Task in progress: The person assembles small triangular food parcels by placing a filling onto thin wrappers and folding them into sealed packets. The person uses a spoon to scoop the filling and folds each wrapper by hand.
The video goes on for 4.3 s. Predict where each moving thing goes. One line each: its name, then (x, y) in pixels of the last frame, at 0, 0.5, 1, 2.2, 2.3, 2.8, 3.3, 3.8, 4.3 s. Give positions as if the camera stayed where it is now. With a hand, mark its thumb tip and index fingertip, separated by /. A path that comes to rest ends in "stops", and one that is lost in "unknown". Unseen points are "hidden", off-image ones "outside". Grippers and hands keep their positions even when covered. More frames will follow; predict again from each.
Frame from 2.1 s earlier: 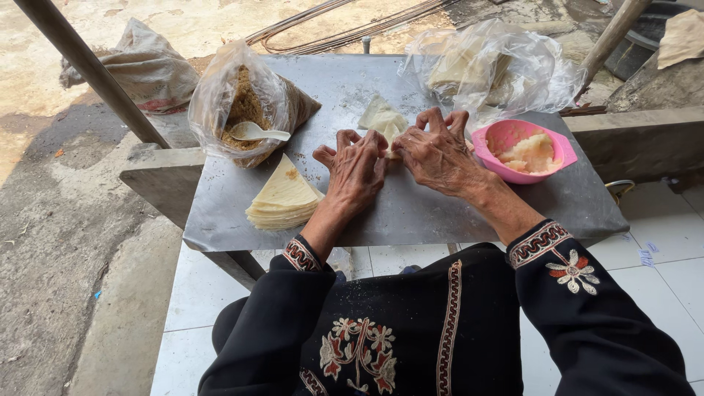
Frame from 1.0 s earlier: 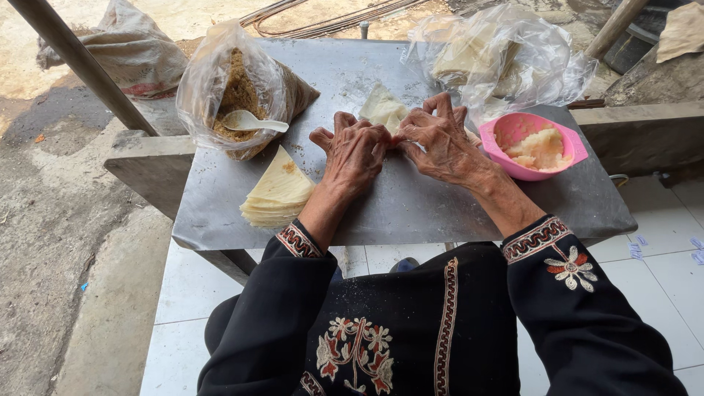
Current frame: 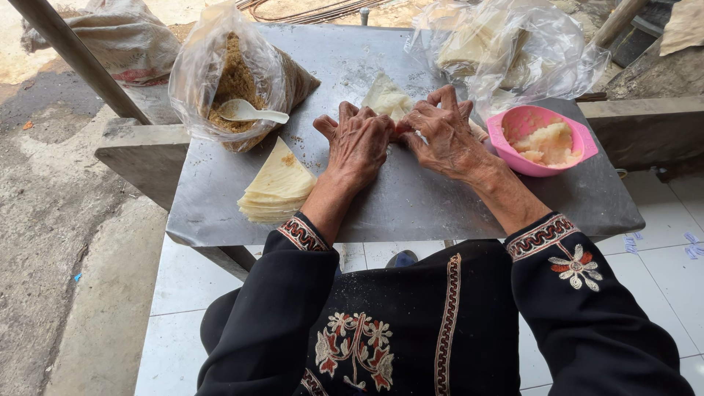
thin triangular pastry wrapper: (391, 109) (391, 109) (388, 107) (393, 105) (393, 105) (391, 102) (397, 98) (400, 90) (461, 137)
left hand: (380, 138)/(389, 132) (382, 137)/(388, 133) (377, 139)/(385, 130) (377, 139)/(386, 116) (375, 138)/(385, 110) (373, 137)/(386, 99) (372, 133)/(387, 89) stops
right hand: (405, 138)/(401, 128) (408, 129)/(401, 124) (403, 128)/(398, 118) (408, 122)/(404, 116) (410, 119)/(403, 114) (412, 115)/(394, 105) (415, 113)/(399, 93) (404, 94)/(407, 88) (467, 134)/(476, 126)

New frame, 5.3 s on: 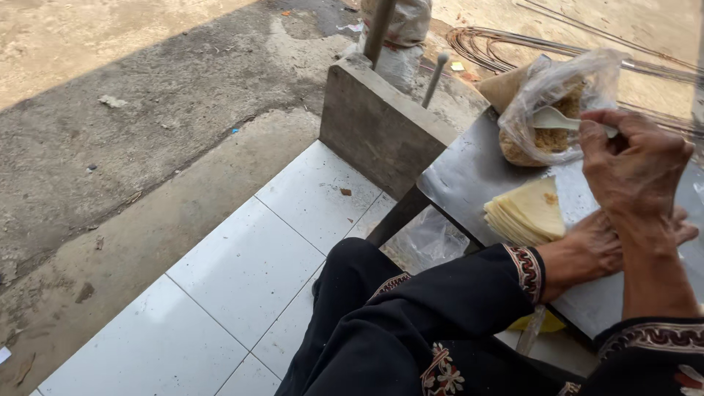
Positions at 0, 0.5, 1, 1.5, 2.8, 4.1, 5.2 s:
white plastic spoon: (567, 122) (564, 130) (658, 176) (682, 261) (571, 137) (678, 261) (558, 136)
left hand: (631, 244)/(667, 231) (606, 261)/(645, 239) (602, 236)/(617, 222) (607, 239)/(607, 227) (609, 237)/(623, 213) (609, 236)/(628, 226) (616, 235)/(641, 235)
right hand: (591, 129)/(593, 120) (612, 131)/(602, 128) outside outside (614, 141)/(613, 131) outside (687, 238)/(684, 234)

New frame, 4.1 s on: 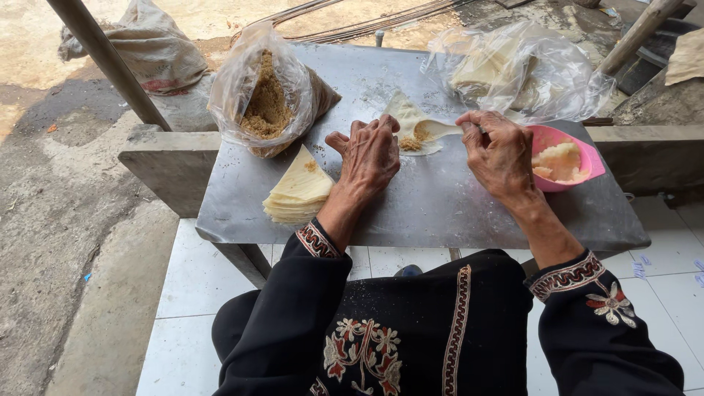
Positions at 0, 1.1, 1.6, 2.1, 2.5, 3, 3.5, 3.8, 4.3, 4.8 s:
white plastic spoon: (440, 130) (284, 108) stops
thin triangular pastry wrapper: (410, 125) (410, 125) (409, 120) (410, 121) (412, 120) (412, 118) (412, 112) (410, 111) stops
left hand: (389, 147)/(394, 131) (392, 144)/(405, 131) (405, 147)/(411, 128) (403, 151)/(410, 122) (403, 143)/(409, 121) (410, 147)/(405, 116) (406, 144)/(406, 131) (406, 128)/(409, 128) (403, 124)/(407, 121) (402, 132)/(407, 128)
right hand: (466, 125)/(461, 120) (417, 117)/(419, 113) (436, 145)/(440, 142) (427, 145)/(420, 143) (420, 152)/(420, 142) (427, 139)/(426, 136) (427, 136)/(426, 132) (429, 135)/(421, 128) (429, 122)/(419, 122) (421, 123)/(416, 122)

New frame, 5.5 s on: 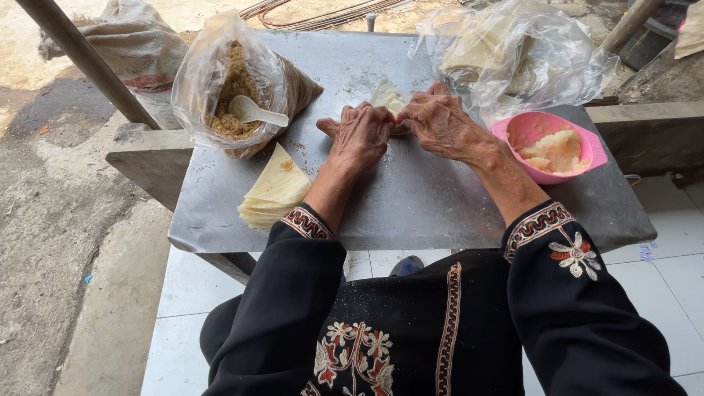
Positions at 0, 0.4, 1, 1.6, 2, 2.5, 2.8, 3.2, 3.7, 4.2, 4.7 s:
thin triangular pastry wrapper: (392, 109) (394, 110) (393, 108) (391, 107) (390, 107) (390, 104) (391, 101) (393, 101) (397, 96) (396, 91) (438, 101)
left hand: (390, 126)/(393, 122) (383, 124)/(388, 120) (383, 128)/(387, 121) (379, 128)/(387, 123) (378, 129)/(387, 123) (377, 134)/(385, 117) (375, 135)/(383, 104) (372, 134)/(379, 73) (377, 128)/(373, 62) (384, 129)/(370, 61) (384, 134)/(376, 70)
right hand: (406, 121)/(399, 119) (405, 121)/(400, 120) (402, 124)/(398, 119) (403, 120)/(396, 114) (400, 114)/(397, 109) (401, 113)/(397, 108) (410, 114)/(390, 104) (413, 123)/(388, 107) (407, 94)/(393, 88) (404, 95)/(402, 87) (454, 106)/(449, 101)

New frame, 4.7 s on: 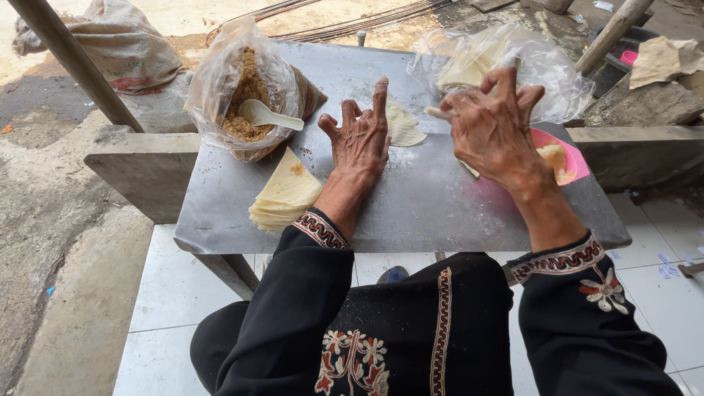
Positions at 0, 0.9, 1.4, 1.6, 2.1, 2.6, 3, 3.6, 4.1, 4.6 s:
white plastic spoon: (271, 117) (263, 117) (271, 101) (285, 87) (420, 111) (420, 124) (417, 106) (279, 109) stops
thin triangular pastry wrapper: (438, 113) (474, 150) (474, 150) (474, 150) (474, 150) hidden hidden hidden hidden hidden
left hand: (386, 142)/(382, 80) (394, 129)/(389, 104) (392, 129)/(389, 106) (389, 135)/(387, 112) (369, 148)/(363, 125) (379, 140)/(372, 137) (380, 139)/(375, 133) (381, 130)/(375, 107) (387, 130)/(386, 129) (393, 142)/(395, 134)
right hand: (455, 119)/(449, 114) (279, 129)/(274, 108) (290, 93)/(286, 92) (318, 79)/(312, 82) (454, 105)/(444, 102) (451, 119)/(444, 117) (446, 110)/(437, 103) (332, 92)/(322, 76) (426, 136)/(433, 136) (413, 135)/(413, 133)

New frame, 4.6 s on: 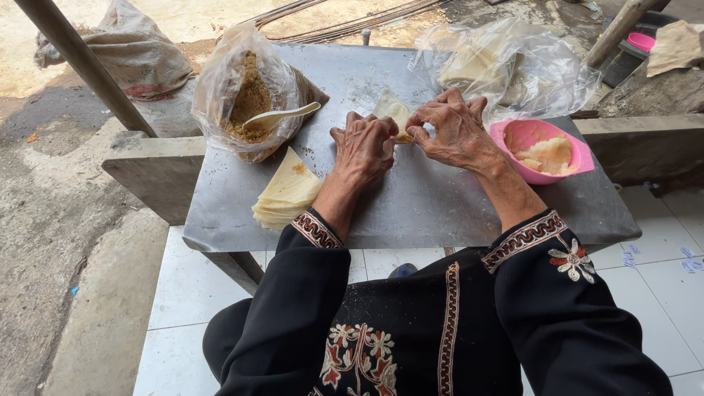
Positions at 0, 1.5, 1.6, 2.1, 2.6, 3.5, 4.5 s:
left hand: (391, 142)/(394, 134) (397, 125)/(397, 122) (397, 126)/(397, 125) (394, 130)/(396, 131) (396, 133)/(396, 130) (391, 128)/(393, 126) (389, 131)/(393, 127)

